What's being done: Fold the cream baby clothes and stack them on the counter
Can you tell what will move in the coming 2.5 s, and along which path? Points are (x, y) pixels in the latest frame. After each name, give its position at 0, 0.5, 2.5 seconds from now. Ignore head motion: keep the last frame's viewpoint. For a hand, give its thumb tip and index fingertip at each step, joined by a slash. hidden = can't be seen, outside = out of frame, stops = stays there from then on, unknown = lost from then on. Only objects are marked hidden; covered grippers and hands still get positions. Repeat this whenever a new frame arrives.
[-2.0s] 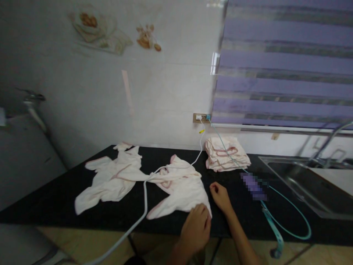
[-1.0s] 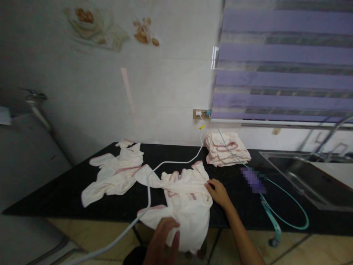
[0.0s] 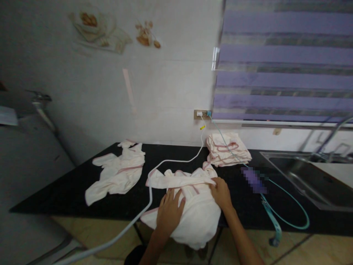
cream baby onesie with pink trim: (193, 206) (196, 206) (197, 221)
left hand: (182, 200)/(181, 191) (178, 199)/(176, 191) (156, 189)/(150, 198)
right hand: (211, 184)/(210, 181) (243, 183)/(235, 183) (239, 180)/(236, 176)

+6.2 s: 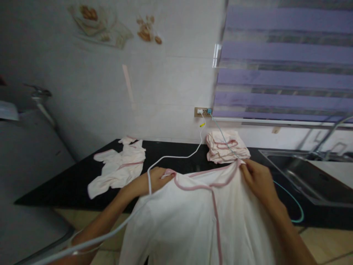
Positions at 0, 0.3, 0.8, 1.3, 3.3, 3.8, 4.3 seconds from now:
cream baby onesie with pink trim: (203, 221) (196, 207) (197, 201) (192, 200) (192, 208) (194, 208) (195, 200)
left hand: (174, 172)/(175, 174) (184, 166)/(181, 167) (188, 165)/(185, 158) (186, 173)/(187, 166) (158, 216)/(153, 219) (149, 225)/(141, 230) (166, 197)/(166, 196)
right hand: (241, 166)/(238, 168) (219, 170)/(220, 171) (210, 168)/(212, 163) (207, 175)/(206, 166) (228, 227)/(226, 227) (249, 235)/(247, 236) (252, 225)/(262, 225)

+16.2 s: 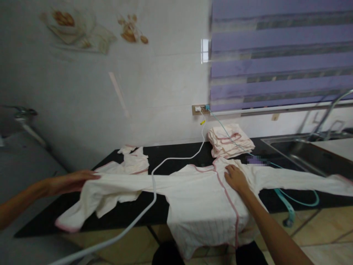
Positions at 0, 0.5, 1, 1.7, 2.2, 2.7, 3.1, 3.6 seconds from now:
cream baby onesie with pink trim: (208, 206) (210, 202) (209, 204) (213, 202) (212, 205) (213, 204) (209, 195) (208, 197)
right hand: (226, 173)/(225, 169) (226, 173)/(225, 169) (226, 173)/(225, 169) (226, 189)/(223, 180) (227, 165)/(228, 161) (233, 166)/(231, 164) (229, 156)/(228, 154) (225, 163)/(225, 163)

